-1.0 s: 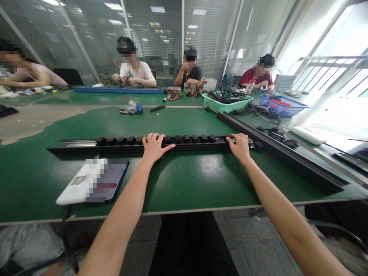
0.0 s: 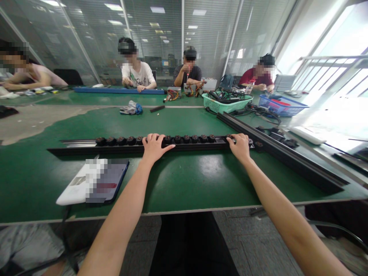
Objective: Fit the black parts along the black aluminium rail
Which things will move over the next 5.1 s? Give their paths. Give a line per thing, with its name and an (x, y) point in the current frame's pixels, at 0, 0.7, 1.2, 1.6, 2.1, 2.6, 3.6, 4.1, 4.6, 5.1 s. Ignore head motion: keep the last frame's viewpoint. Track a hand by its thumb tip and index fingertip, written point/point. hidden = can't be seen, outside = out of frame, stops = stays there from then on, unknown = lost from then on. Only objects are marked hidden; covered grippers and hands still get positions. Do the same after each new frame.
black socket module: (233, 140) (235, 140) (235, 140) (235, 140) (236, 140) (237, 140) (239, 140) (240, 140) stops
right hand: (229, 138)/(228, 137) (229, 138)/(229, 137) (230, 138)/(229, 137) (230, 138)/(230, 137) (231, 138)/(231, 136) (231, 138)/(232, 136) (233, 138)/(234, 136) (234, 138)/(234, 136) (236, 137)/(235, 136) (238, 137)/(237, 136)

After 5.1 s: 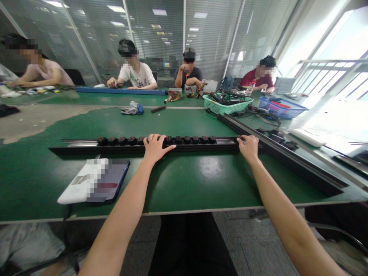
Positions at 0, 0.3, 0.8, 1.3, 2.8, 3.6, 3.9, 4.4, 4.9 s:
black socket module: (243, 141) (244, 141) (245, 141) (247, 141) hidden (251, 143) stops

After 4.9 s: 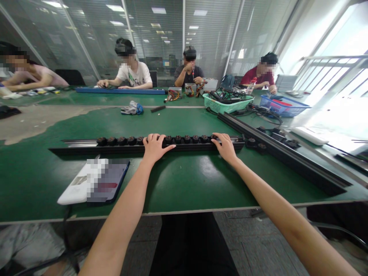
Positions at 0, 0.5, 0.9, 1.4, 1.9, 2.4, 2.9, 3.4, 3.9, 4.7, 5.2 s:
black socket module: (215, 139) (216, 139) (217, 139) (219, 140) (220, 140) (222, 140) (223, 140) (224, 140) (226, 140) stops
right hand: (213, 139)/(211, 134) (214, 139)/(212, 134) (216, 139)/(213, 134) (215, 140)/(215, 137) (216, 139)/(216, 138) (217, 139)/(217, 139) (218, 139)/(218, 139) (219, 139)/(219, 139) (221, 139)/(221, 139) (221, 138)/(221, 135) (223, 138)/(223, 135)

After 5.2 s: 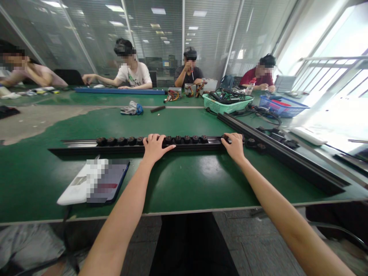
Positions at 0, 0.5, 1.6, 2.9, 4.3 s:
black socket module: (227, 140) (228, 140) (230, 139) (234, 140) (237, 139)
right hand: (223, 138)/(222, 135) (224, 138)/(223, 135) (225, 139)/(227, 136) (227, 138)/(231, 140) (230, 138)/(234, 139)

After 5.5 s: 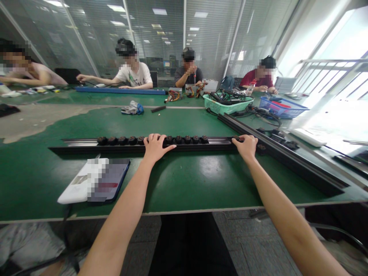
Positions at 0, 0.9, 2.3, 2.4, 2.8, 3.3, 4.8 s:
black socket module: (240, 140) (243, 140) (246, 139) stops
right hand: (234, 138)/(237, 140) (236, 139)/(240, 140) (240, 139)/(243, 139) (240, 139)/(244, 140) (241, 139)/(244, 140) (242, 139)/(246, 140) (243, 138)/(248, 139)

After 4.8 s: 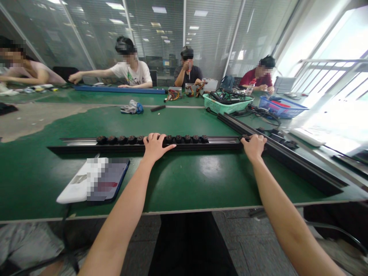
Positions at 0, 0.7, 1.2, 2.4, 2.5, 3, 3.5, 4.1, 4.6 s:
right hand: (243, 138)/(248, 139) (251, 139)/(256, 139) unknown

